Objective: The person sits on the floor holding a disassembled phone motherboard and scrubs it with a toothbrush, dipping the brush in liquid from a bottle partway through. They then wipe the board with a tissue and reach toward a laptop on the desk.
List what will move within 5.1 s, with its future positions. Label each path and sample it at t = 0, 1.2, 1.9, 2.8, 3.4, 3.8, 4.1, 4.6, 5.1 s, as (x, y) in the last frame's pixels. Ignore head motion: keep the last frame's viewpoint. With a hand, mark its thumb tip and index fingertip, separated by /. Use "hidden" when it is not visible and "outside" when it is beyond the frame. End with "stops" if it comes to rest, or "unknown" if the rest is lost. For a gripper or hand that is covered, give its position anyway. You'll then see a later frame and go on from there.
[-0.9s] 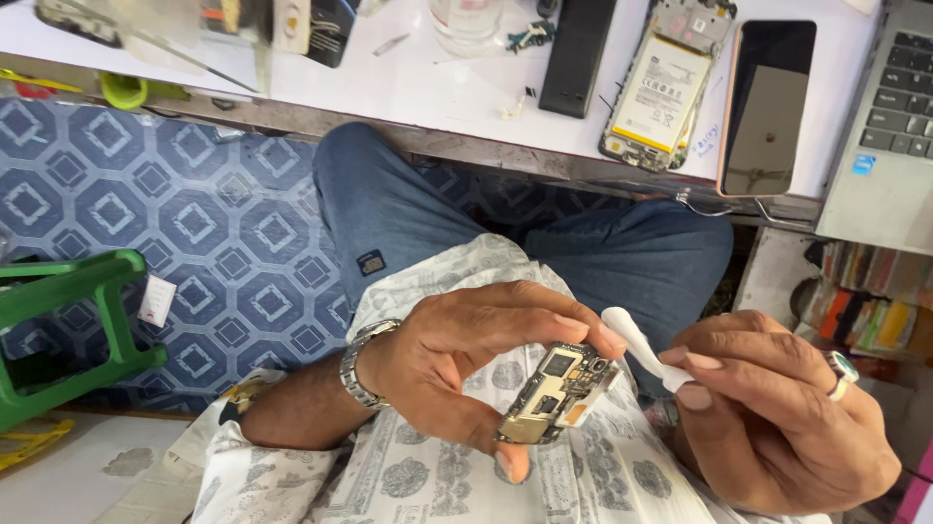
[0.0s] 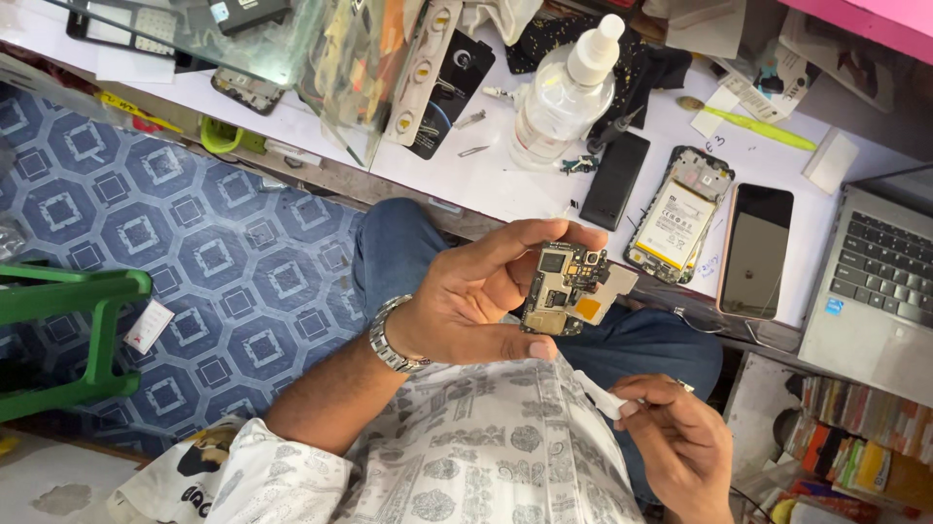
phone motherboard: (571, 290) (590, 336) (596, 416) (602, 424) (602, 422) (601, 410) (592, 397) (594, 382) (582, 366)
white tissue: (602, 396) (611, 393) (639, 420) (666, 409) (662, 411) (689, 374) (636, 358) (618, 363) (624, 329)
left hand: (543, 356)/(555, 230) (557, 403)/(576, 284) (567, 481)/(610, 361) (578, 485)/(624, 377) (577, 483)/(624, 376) (568, 480)/(609, 355) (560, 467)/(593, 339) (562, 452)/(594, 322) (550, 434)/(577, 305)
right hand: (632, 409)/(626, 396) (639, 409)/(645, 394) (651, 399)/(675, 379) (649, 387)/(670, 373) (652, 384)/(671, 377) (738, 358)/(751, 350) (670, 355)/(672, 338) (644, 375)/(643, 358) (625, 370)/(642, 321)

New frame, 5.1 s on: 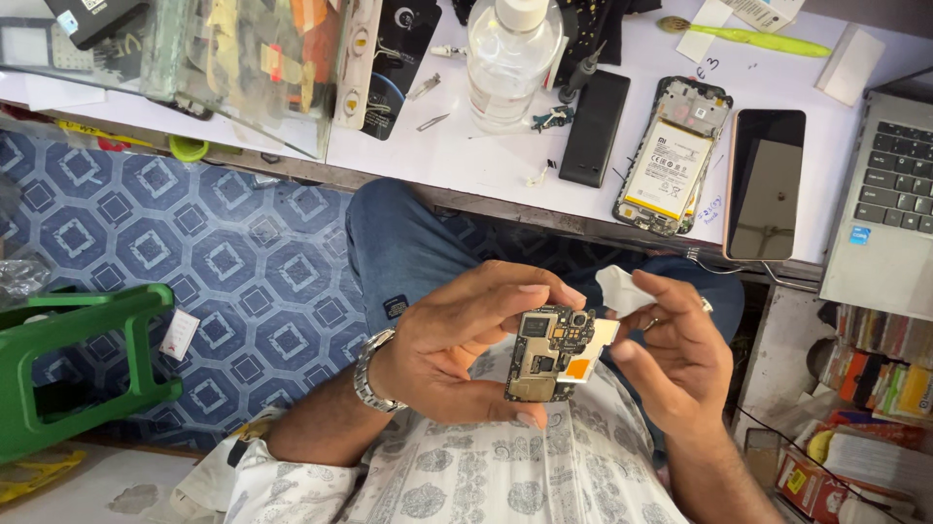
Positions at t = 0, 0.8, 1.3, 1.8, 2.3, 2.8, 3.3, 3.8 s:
phone motherboard: (557, 354) (486, 425) (501, 398) (429, 360) (421, 359) (476, 385) (465, 378) (463, 380)
white tissue: (622, 291) (368, 77) stops
left hand: (534, 426)/(540, 292) (471, 494)/(467, 366) (478, 446)/(483, 335) (410, 325)/(427, 292) (411, 301)/(435, 294) (464, 428)/(463, 319) (456, 423)/(457, 316) (456, 424)/(456, 317)
right hand: (624, 337)/(637, 283) (438, 208)/(426, 152) (650, 309)/(638, 304) outside outside outside outside outside

